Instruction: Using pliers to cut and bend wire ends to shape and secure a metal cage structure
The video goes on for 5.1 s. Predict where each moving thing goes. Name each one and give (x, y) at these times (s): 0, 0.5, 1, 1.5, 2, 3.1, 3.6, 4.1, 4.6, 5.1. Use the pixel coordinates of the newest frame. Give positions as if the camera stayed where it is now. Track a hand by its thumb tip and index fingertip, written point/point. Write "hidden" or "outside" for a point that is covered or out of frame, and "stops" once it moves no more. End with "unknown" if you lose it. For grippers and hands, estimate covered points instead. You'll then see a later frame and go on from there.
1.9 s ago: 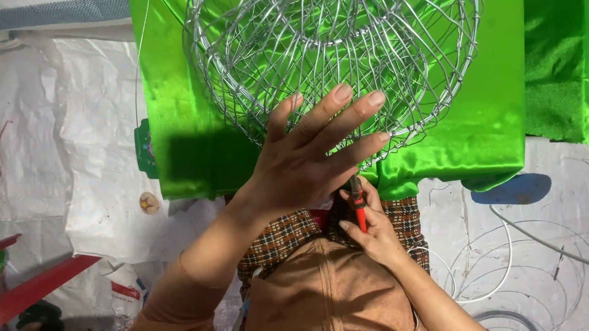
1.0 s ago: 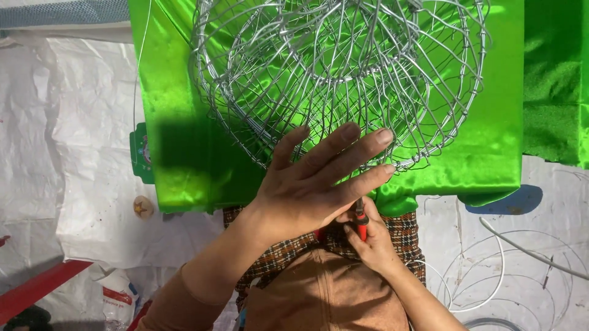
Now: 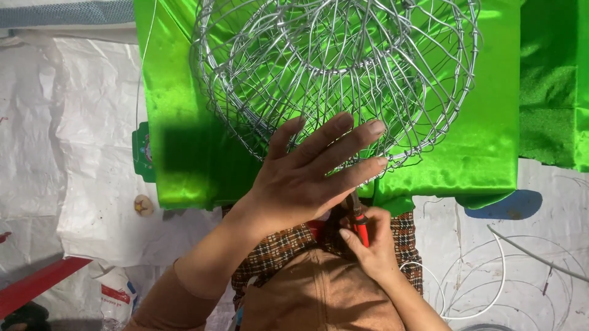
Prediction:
red-handled pliers: (359, 221) (355, 217) (368, 214) (370, 210) (390, 211) (405, 202) (389, 191) (381, 186) (382, 186) (375, 184)
round silver wire cage: (337, 74) (336, 73) (335, 62) (341, 62) (336, 65) (340, 73) (344, 66) stops
left hand: (367, 164)/(387, 159) (362, 167)/(383, 159) (361, 155)/(385, 144) (364, 155)/(385, 147) (344, 151)/(379, 149) (345, 168)/(328, 165) (342, 164)/(332, 163) (336, 155)/(339, 159) (343, 156)/(340, 158) (352, 165)/(341, 157)
right hand: (342, 234)/(357, 214) (344, 237)/(340, 215) (368, 239)/(362, 213) (372, 233)/(365, 217) (404, 230)/(403, 208) (420, 219)/(403, 187) (420, 209)/(411, 182) (422, 204)/(426, 193) (415, 207)/(425, 203) (412, 200)/(426, 201)

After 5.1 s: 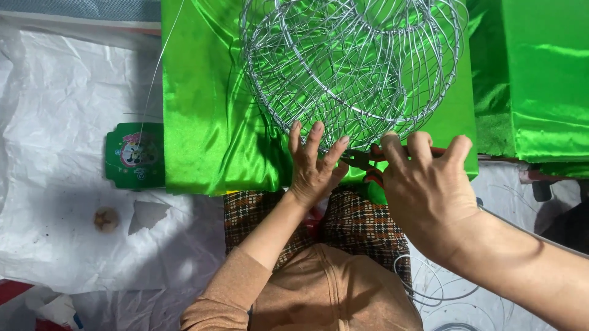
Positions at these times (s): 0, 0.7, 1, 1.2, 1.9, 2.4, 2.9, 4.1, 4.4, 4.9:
red-handled pliers: (378, 162) (381, 170) (375, 179) (379, 206) (349, 209) (351, 201) (349, 201) (347, 207) (357, 218) (397, 130)
round silver wire cage: (352, 59) (349, 55) (352, 59) (360, 57) (347, 59) (349, 63) (350, 65) (349, 59) (349, 55) (361, 49)
left hand: (350, 152)/(348, 139) (341, 145)/(348, 138) (350, 150)/(351, 142) (353, 153)/(352, 140) (332, 147)/(341, 140) (327, 150)/(343, 143) (344, 153)/(342, 146) (332, 150)/(341, 144) (344, 152)/(349, 145) (362, 157)/(359, 132)
right hand: (412, 172)/(424, 172) (398, 186)/(391, 168) (375, 195)/(392, 187) (378, 244)/(381, 218) (356, 255)/(349, 234) (349, 240)/(350, 227) (342, 239)/(341, 224) (338, 231)/(336, 230) (337, 245)/(338, 233) (378, 151)/(393, 127)

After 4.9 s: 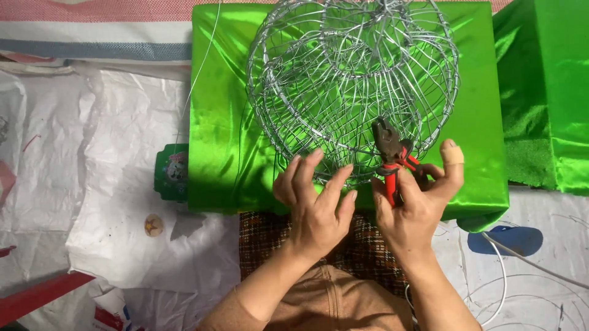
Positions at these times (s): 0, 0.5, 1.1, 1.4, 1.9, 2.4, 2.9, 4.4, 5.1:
red-handled pliers: (396, 162) (392, 151) (424, 182) (387, 231) (397, 206) (402, 184) (364, 233) (395, 226) (395, 206)
left hand: (357, 188)/(352, 165) (353, 187)/(355, 162) (345, 171)/(347, 159) (327, 179)/(330, 178) (339, 201)/(339, 180) (333, 191)/(336, 182) (343, 183)/(337, 170) (352, 184)/(334, 180) (354, 181)/(332, 184)
right hand: (377, 182)/(391, 159) (374, 170)/(384, 157) (394, 201)/(401, 191) (373, 257)/(372, 237) (377, 218)/(387, 204) (382, 187)/(390, 176) (352, 263)/(348, 239) (402, 236)/(403, 218) (403, 211)/(416, 190)

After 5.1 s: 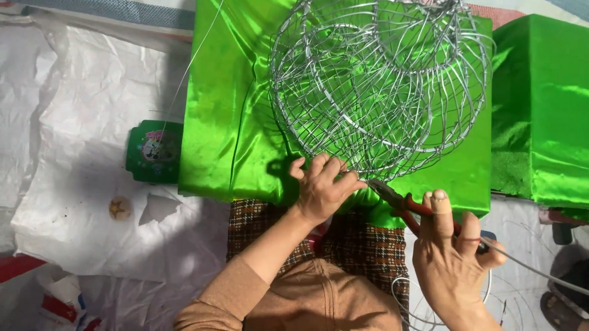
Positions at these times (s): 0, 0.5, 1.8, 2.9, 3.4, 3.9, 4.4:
red-handled pliers: (410, 208) (412, 199) (421, 203) (376, 238) (383, 233) (387, 231) (379, 234)
left hand: (371, 180)/(348, 180) (369, 179)/(351, 177) (369, 178)/(357, 174) (368, 181)/(355, 173) (357, 176)/(355, 177) (360, 178)/(357, 178) (366, 179)/(357, 180)
right hand: (417, 214)/(434, 194) (412, 205)/(406, 187) (439, 213)/(430, 189) (382, 286)/(365, 249) (397, 278)/(385, 246) (404, 265)/(388, 248) (381, 278)/(364, 246)

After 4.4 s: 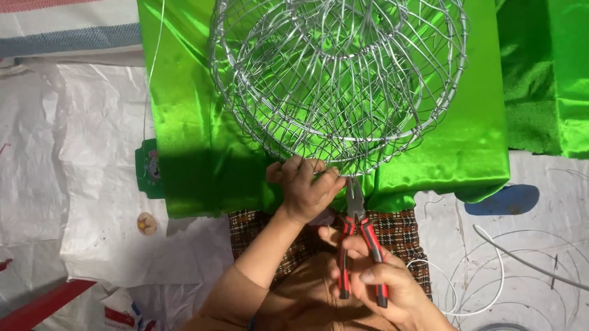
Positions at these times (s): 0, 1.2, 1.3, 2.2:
red-handled pliers: (359, 234) (370, 216) (370, 218) (385, 214)
round silver wire cage: (338, 74) (343, 74) (345, 75) (355, 78)
left hand: (345, 173)/(333, 176) (346, 168)/(337, 174) (346, 168)/(336, 176) (350, 166)/(346, 179)
right hand: (365, 281)/(343, 249) (355, 259)/(362, 227) (358, 259)/(364, 225) (364, 259)/(376, 228)

